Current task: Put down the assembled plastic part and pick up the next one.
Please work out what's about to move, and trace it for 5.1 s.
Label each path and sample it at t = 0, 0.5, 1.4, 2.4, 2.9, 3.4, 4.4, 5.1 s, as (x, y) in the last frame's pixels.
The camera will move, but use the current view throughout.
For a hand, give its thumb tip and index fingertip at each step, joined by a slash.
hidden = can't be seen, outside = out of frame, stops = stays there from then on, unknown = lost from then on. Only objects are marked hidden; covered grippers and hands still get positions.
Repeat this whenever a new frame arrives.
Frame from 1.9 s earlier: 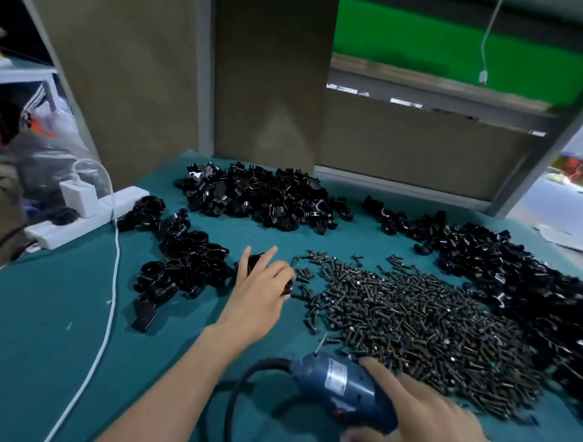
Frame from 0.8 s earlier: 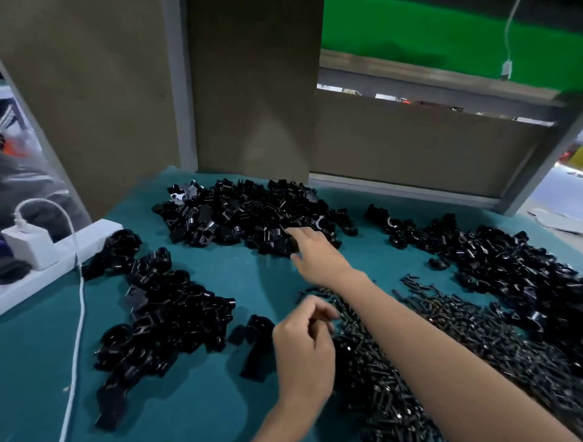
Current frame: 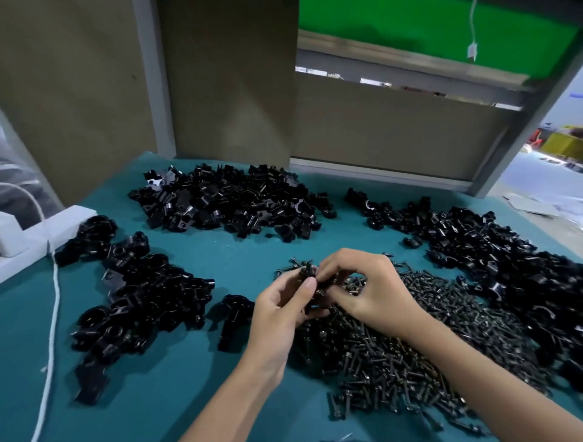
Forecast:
black plastic clamp bracket: (312, 283) (302, 277) (305, 285) (316, 291) (324, 298) (306, 289) (301, 302) (304, 299)
black plastic clamp cap: hidden hidden hidden (371, 215) (351, 294) (325, 271) (313, 286) (316, 291)
left hand: (313, 279)/(321, 271) (301, 277)/(306, 266) (303, 285)/(308, 274) (316, 291)/(325, 280) (322, 295)/(329, 283) (307, 283)/(310, 275) (307, 288)/(317, 279) (308, 288)/(308, 279)
right hand: (330, 286)/(317, 280) (390, 234)/(392, 220) (428, 254)/(417, 260) (365, 211)/(362, 211) (349, 279)/(352, 281) (324, 278)/(329, 253) (307, 302)/(310, 265) (374, 274)/(381, 274)

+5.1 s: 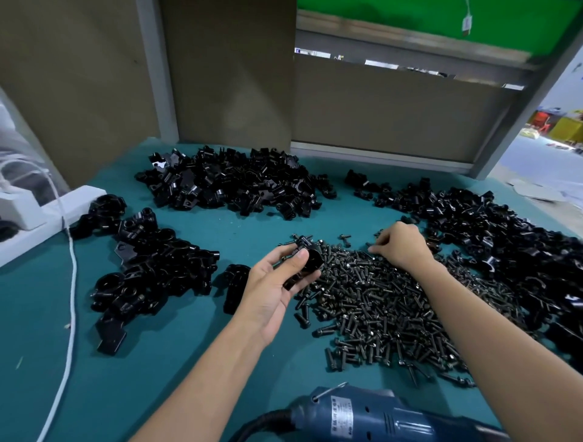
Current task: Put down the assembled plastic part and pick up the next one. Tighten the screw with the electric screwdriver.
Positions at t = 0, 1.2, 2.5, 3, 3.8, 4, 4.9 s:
blue electric screwdriver: (389, 420) (389, 420) (389, 420) (389, 420) (443, 427) (443, 375) (444, 250)
black plastic clamp bracket: (302, 264) (295, 258) (288, 254) (282, 253) (283, 258) (285, 257) (293, 282)
black plastic clamp cap: (312, 257) (307, 250) (300, 248) (292, 245) (292, 253) (294, 254) (304, 280)
dark metal screw: (371, 246) (305, 237) (291, 233) (282, 230) hidden hidden (301, 266)
left hand: (305, 253)/(306, 248) (302, 251)/(299, 243) (289, 244)/(289, 243) (281, 242)/(286, 239) (308, 263)/(291, 235) (311, 266)/(299, 234) (317, 298)/(320, 260)
right hand: (370, 248)/(377, 249) (326, 229)/(311, 214) (308, 244)/(313, 237) (307, 248)/(302, 225) (449, 389)/(434, 339) unknown

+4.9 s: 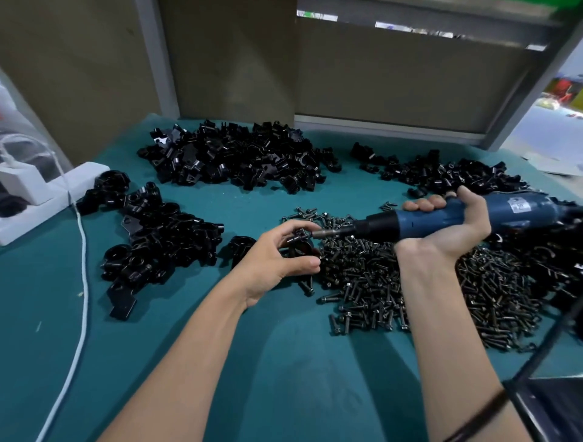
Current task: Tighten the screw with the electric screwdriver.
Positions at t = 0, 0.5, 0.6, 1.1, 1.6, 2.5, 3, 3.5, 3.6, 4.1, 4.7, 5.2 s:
blue electric screwdriver: (451, 217) (450, 218) (449, 217) (445, 219) (431, 222) (431, 223) (451, 215) (461, 220) (461, 221) (458, 223) (457, 231) (453, 231)
black plastic clamp bracket: (297, 252) (298, 256) (298, 256) (298, 257) (288, 253) (290, 254) (300, 258) (287, 243) (287, 242) (291, 245) stops
black plastic clamp cap: (308, 250) (309, 254) (309, 254) (309, 254) (300, 252) (301, 252) (310, 256) (298, 239) (298, 240) (302, 243) stops
dark metal screw: (305, 236) (305, 242) (304, 242) (302, 242) (293, 241) (295, 242) (302, 243) hidden hidden hidden hidden hidden
dark metal screw: hidden hidden hidden hidden hidden hidden hidden (312, 247) (312, 248) (313, 253) (315, 252) (314, 259)
left hand: (322, 267)/(324, 230) (322, 274)/(325, 237) (322, 274)/(324, 239) (322, 276)/(324, 240) (310, 273)/(315, 239) (312, 271)/(312, 244) (323, 274)/(327, 240) (307, 264)/(310, 231) (309, 266)/(314, 230) (315, 272)/(318, 233) (315, 270)/(318, 238) (311, 275)/(319, 241)
right hand: (451, 188)/(444, 200) (448, 189)/(442, 201) (447, 190)/(441, 203) (444, 191)/(439, 204) (430, 193)/(424, 205) (429, 195)/(425, 207) (454, 191)/(443, 190) (470, 197)/(457, 194) (468, 198)/(454, 194) (466, 201)/(452, 201) (465, 209)/(453, 210) (460, 208)/(447, 209)

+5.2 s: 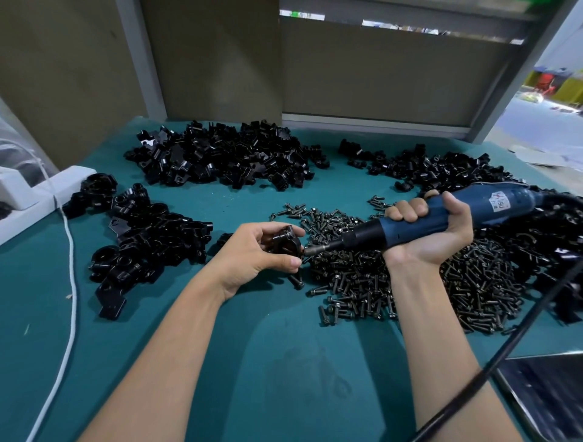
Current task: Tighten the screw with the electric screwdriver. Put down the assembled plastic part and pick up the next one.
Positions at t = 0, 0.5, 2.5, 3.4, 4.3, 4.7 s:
blue electric screwdriver: (435, 219) (432, 219) (446, 189) (379, 353) hidden hidden
black plastic clamp bracket: (281, 243) (281, 244) (261, 231) (189, 226) (212, 240) (212, 240)
black plastic clamp cap: (291, 241) (292, 241) (269, 229) hidden (220, 237) (220, 237)
left hand: (300, 268)/(306, 235) (300, 269)/(304, 238) (279, 236)/(284, 220) (225, 250)/(232, 226) (273, 232)/(296, 216) (275, 208)/(262, 181)
right hand: (440, 196)/(428, 197) (435, 198)/(425, 200) (420, 183)/(398, 195) (367, 340)/(371, 339) (288, 182)/(281, 173) (268, 172)/(282, 185)

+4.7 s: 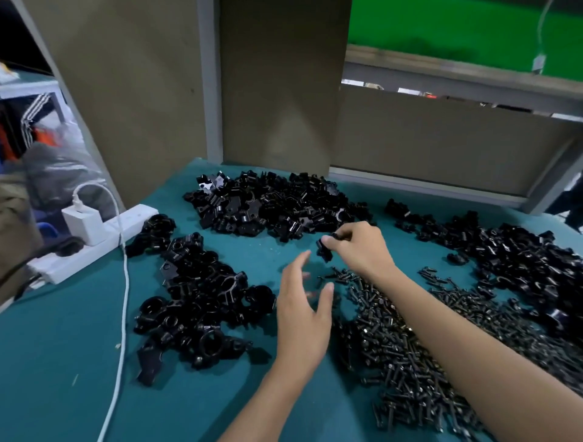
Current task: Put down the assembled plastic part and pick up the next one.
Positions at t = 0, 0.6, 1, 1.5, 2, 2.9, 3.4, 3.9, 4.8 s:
black plastic clamp bracket: (326, 248) (315, 274) (325, 274) (333, 272) (333, 279) (351, 299) (343, 292) (341, 299) (338, 298)
black plastic clamp cap: hidden hidden hidden (421, 231) (414, 244) (368, 292) (364, 273) (355, 284) (350, 289)
left hand: (330, 279)/(320, 250) (318, 274)/(320, 263) (327, 275)/(328, 263) (337, 279)/(339, 265) (337, 279)/(341, 267) (360, 303)/(362, 287) (352, 297)/(353, 282) (347, 291)/(349, 278) (342, 290)/(341, 280)
right hand: (322, 235)/(335, 250) (390, 251)/(397, 261) (461, 250)/(491, 245) (408, 232)/(421, 227) (395, 250)/(399, 235) (373, 282)/(366, 280) (367, 287)/(366, 260) (352, 300)/(352, 272) (468, 316)/(461, 315)

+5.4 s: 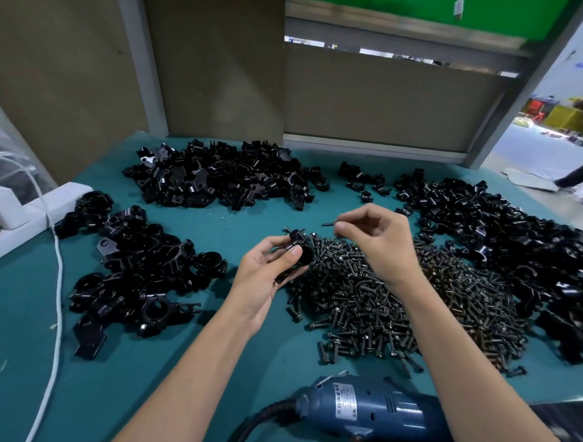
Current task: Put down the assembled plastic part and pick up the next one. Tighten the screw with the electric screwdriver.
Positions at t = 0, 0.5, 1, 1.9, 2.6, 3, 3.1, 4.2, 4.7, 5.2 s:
blue electric screwdriver: (392, 413) (392, 413) (392, 413) (392, 413) (392, 413) (392, 413) (392, 413) (391, 417) (431, 325) (470, 236)
black plastic clamp bracket: (293, 256) (294, 258) (293, 257) (284, 256) (286, 258) (288, 258) (289, 257) (273, 249) (273, 256) (282, 266)
black plastic clamp cap: (305, 250) (305, 253) (305, 256) (296, 249) (298, 252) (300, 253) (301, 252) (286, 248) (284, 254) (294, 264)
dark metal screw: (330, 224) (310, 237) (305, 243) (297, 234) (298, 234) (300, 234) (301, 235) hidden hidden hidden
dark metal screw: hidden hidden hidden hidden (352, 253) (336, 239) (318, 241) (296, 244) hidden hidden
left hand: (299, 251)/(297, 242) (302, 254)/(299, 245) (303, 258)/(299, 247) (287, 247)/(286, 241) (291, 248)/(290, 244) (293, 248)/(291, 245) (294, 248)/(293, 245) (279, 243)/(284, 237) (296, 264)/(292, 246) (304, 278)/(303, 247)
right hand: (335, 229)/(338, 222) (315, 242)/(317, 239) (309, 246)/(310, 242) (394, 254)/(395, 264) (351, 255)/(351, 251) (341, 236)/(343, 234) (323, 244)/(324, 238) (359, 439)/(358, 390) unknown

